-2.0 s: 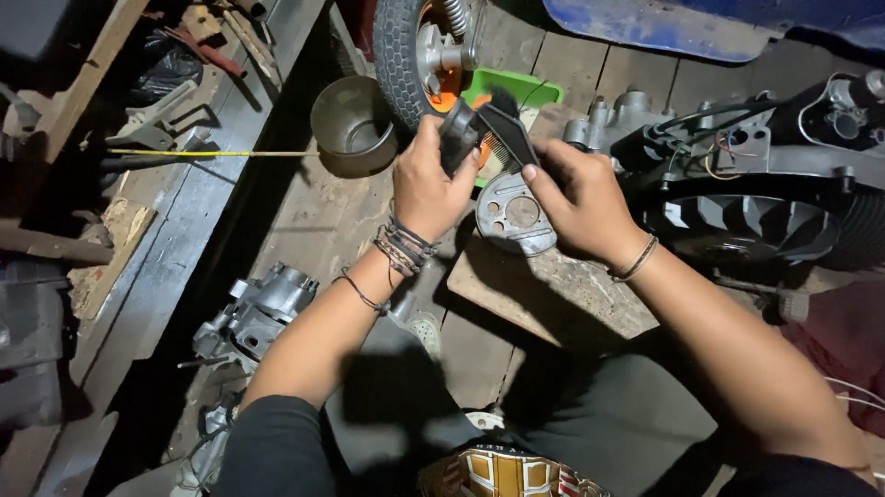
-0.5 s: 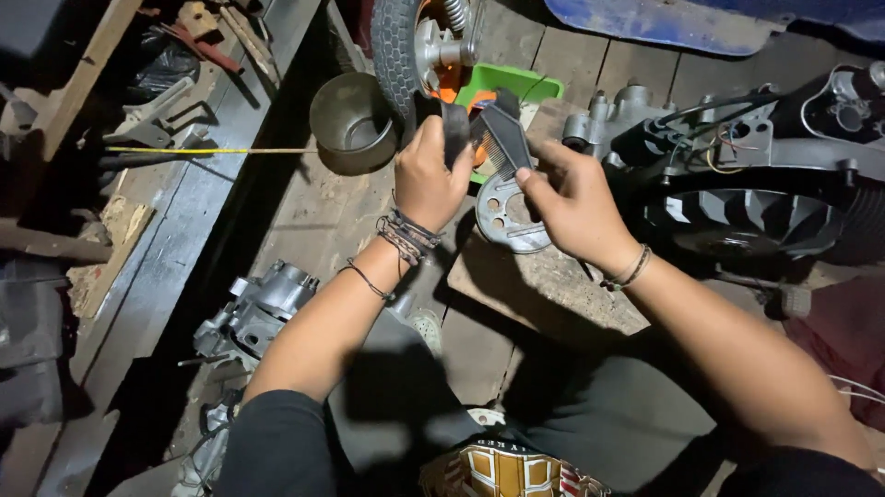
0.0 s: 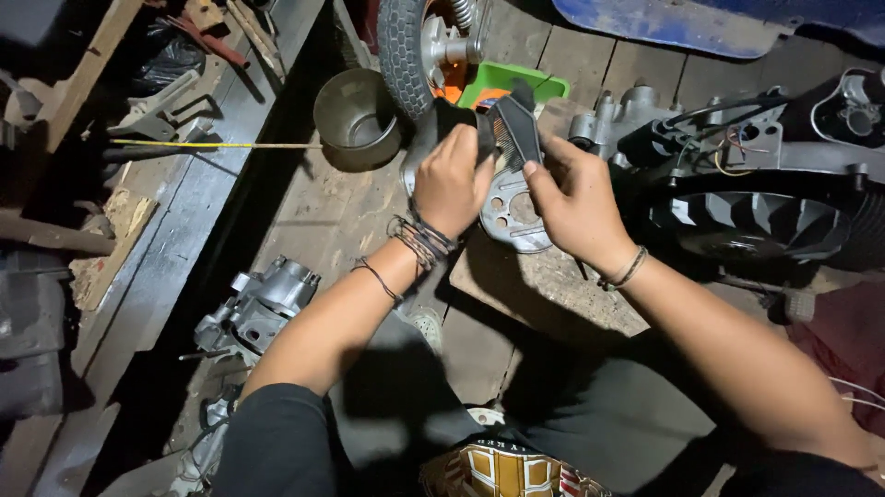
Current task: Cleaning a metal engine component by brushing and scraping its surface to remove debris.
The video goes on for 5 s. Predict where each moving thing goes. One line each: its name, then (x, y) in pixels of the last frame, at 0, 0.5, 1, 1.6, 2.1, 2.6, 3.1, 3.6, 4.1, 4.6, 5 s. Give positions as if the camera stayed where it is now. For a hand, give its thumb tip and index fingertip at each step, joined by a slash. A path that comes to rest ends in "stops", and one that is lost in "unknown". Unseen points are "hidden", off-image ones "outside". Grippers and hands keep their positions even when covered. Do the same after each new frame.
dark metal engine cover: (442, 135) (445, 140) (440, 145) (451, 142) (472, 136) (453, 128) (471, 150) (451, 135) (463, 139) (440, 131) (466, 173)
black wire brush: (523, 138) (524, 129) (530, 125) (534, 125) (537, 123) (542, 122) (511, 143) (506, 148) (516, 145) (531, 140) (514, 144)
left hand: (490, 154)/(479, 144) (496, 162)/(488, 146) (499, 162)/(497, 147) (506, 169)/(496, 151) (515, 165)/(500, 152) (474, 144)/(450, 115) (491, 170)/(474, 141) (478, 147)/(452, 127) (476, 150)/(461, 133) (456, 141)/(435, 124) (452, 144)/(454, 124)
right hand: (531, 163)/(521, 161) (523, 162)/(528, 121) (526, 155)/(526, 127) (532, 150)/(526, 134) (537, 153)/(538, 130) (545, 160)/(551, 123) (525, 170)/(513, 144) (517, 175)/(508, 149) (537, 168)/(523, 150) (558, 166)/(550, 141) (540, 174)/(531, 147)

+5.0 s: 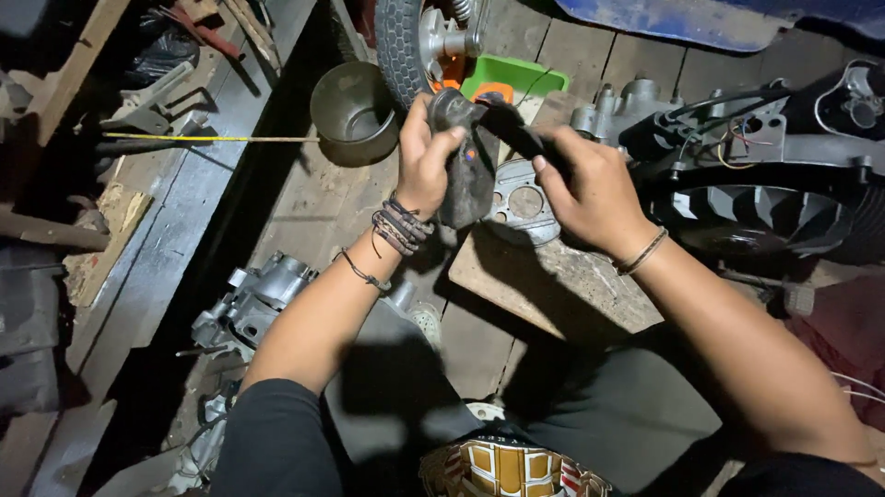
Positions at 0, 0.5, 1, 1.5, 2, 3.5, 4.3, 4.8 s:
dark metal engine cover: (469, 163) (475, 175) (478, 168) (476, 168) (480, 182) (475, 156) (477, 159) (471, 145)
black wire brush: (517, 134) (516, 136) (645, 118) (637, 141) (615, 150) (619, 181) (595, 192) (605, 180)
left hand: (455, 133)/(456, 113) (438, 125)/(457, 113) (462, 139)/(470, 132) (478, 146)/(476, 141) (492, 164)/(485, 143) (487, 155)/(475, 135) stops
right hand: (544, 165)/(535, 137) (543, 163)/(536, 133) (573, 161)/(588, 134) (603, 143)/(645, 129) (551, 140)/(560, 127) (568, 158)/(561, 156) (541, 170)/(530, 168) (553, 161)/(542, 162)

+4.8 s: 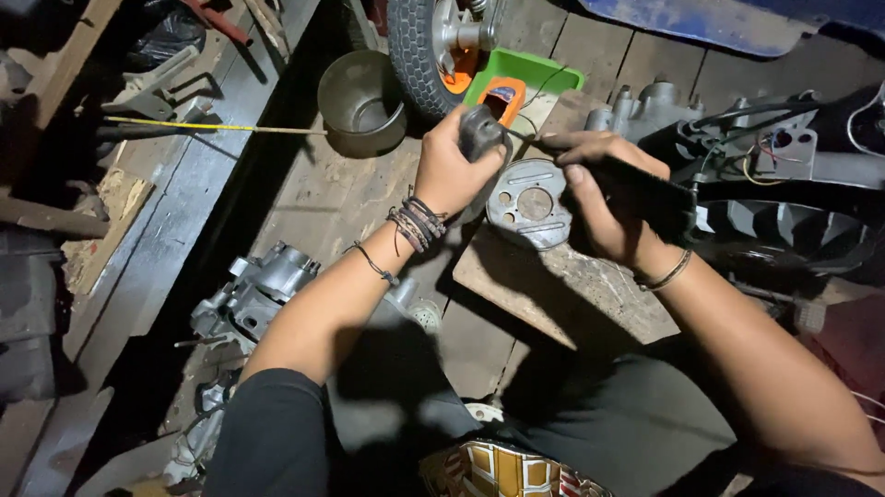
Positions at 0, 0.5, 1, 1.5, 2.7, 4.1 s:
dark metal engine cover: (481, 141) (480, 142) (488, 179) (492, 181) (489, 167) (490, 145)
black wire brush: (619, 181) (631, 176) (623, 167) (620, 179) (608, 169) (616, 161)

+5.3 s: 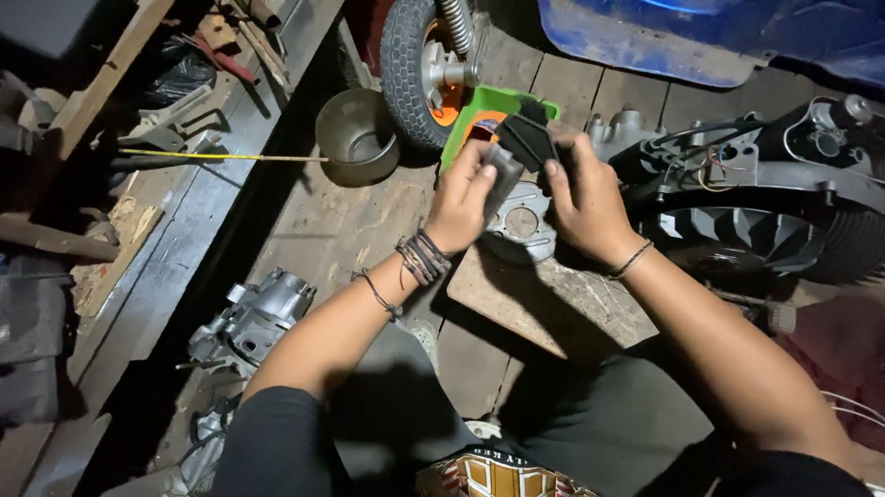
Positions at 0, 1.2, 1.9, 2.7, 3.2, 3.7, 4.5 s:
dark metal engine cover: (498, 179) (510, 178) (473, 156) (474, 191) (479, 197) (480, 199) (497, 197)
black wire brush: (534, 146) (543, 138) (527, 142) (507, 179) (545, 140) (513, 158) (531, 144)
left hand: (486, 167)/(504, 161) (494, 169)/(511, 168) (461, 149)/(474, 144) (437, 143)/(444, 141) (449, 149)/(458, 144) (451, 150)/(462, 146) (486, 168)/(500, 164)
right hand: (552, 166)/(547, 147) (545, 163)/(544, 146) (541, 167)/(538, 149) (529, 195)/(527, 177) (555, 159)/(556, 146) (529, 183)/(533, 170) (538, 169)/(551, 171)

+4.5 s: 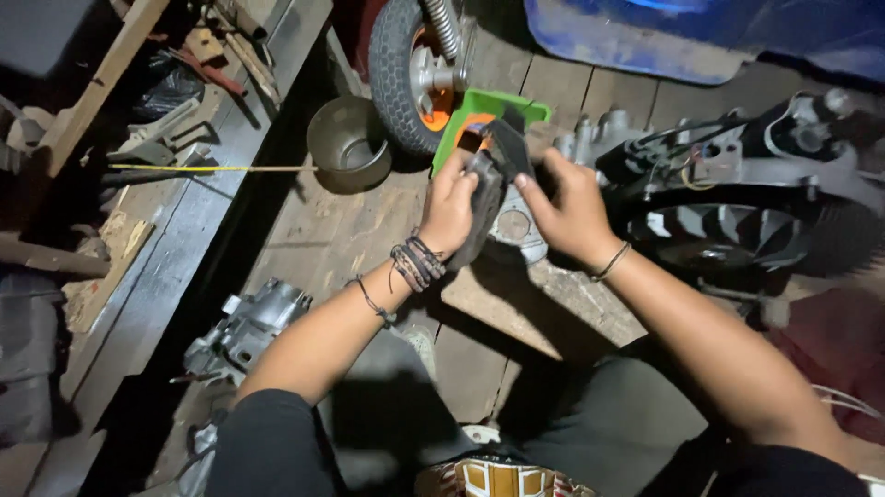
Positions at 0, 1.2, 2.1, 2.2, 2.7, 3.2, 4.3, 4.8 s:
dark metal engine cover: (481, 207) (483, 192) (465, 177) (457, 174) (458, 171) (459, 170) (432, 157) (453, 184)
black wire brush: (512, 155) (509, 155) (500, 169) (502, 168) (509, 167) (507, 166) (521, 157) (540, 135)
left hand: (469, 179)/(482, 175) (469, 185)/(484, 182) (448, 170)/(464, 167) (440, 165)/(455, 160) (439, 168)/(456, 165) (440, 169)/(456, 170) (412, 153)/(425, 147) (432, 160)/(449, 161)
right hand: (519, 180)/(532, 181) (513, 182)/(515, 172) (513, 191)/(512, 182) (518, 188)/(517, 180) (518, 196)/(528, 198) (517, 194)/(534, 196) (529, 181)/(539, 180) (547, 163)/(544, 161)

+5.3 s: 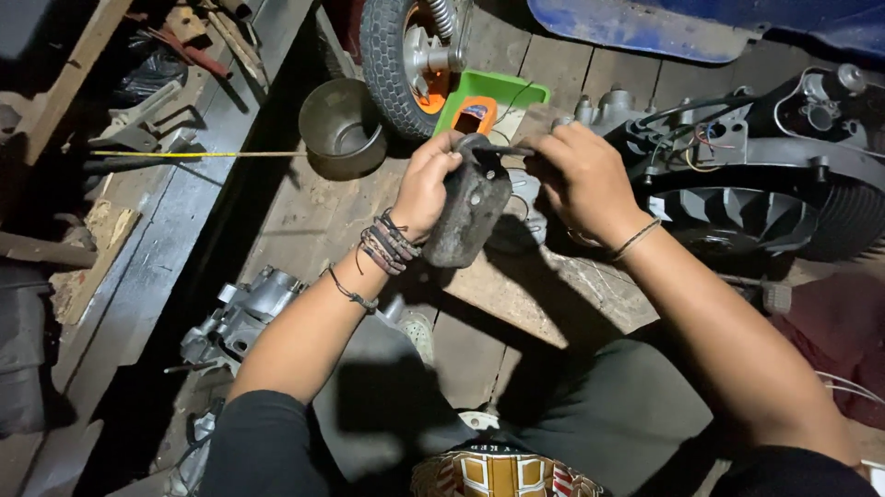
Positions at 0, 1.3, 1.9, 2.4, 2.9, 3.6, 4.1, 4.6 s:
dark metal engine cover: (470, 202) (471, 190) (518, 170) (452, 123) (478, 140) (493, 166) (475, 155) (478, 157)
black wire brush: (532, 156) (535, 129) (599, 95) (539, 117) (543, 112) (539, 115) (535, 119) (535, 121)
left hand: (457, 161)/(475, 159) (437, 147)/(456, 145) (503, 177)/(509, 156) (432, 120)/(440, 112) (468, 139)/(471, 133) (494, 166)/(489, 166) (475, 143)/(478, 151) (475, 150)/(470, 164)
right hand: (543, 173)/(532, 145) (523, 160)/(516, 146) (577, 119)/(579, 104) (539, 142)/(532, 151) (544, 142)/(541, 138) (551, 139)/(548, 121) (542, 148)/(539, 120) (548, 145)/(536, 128)

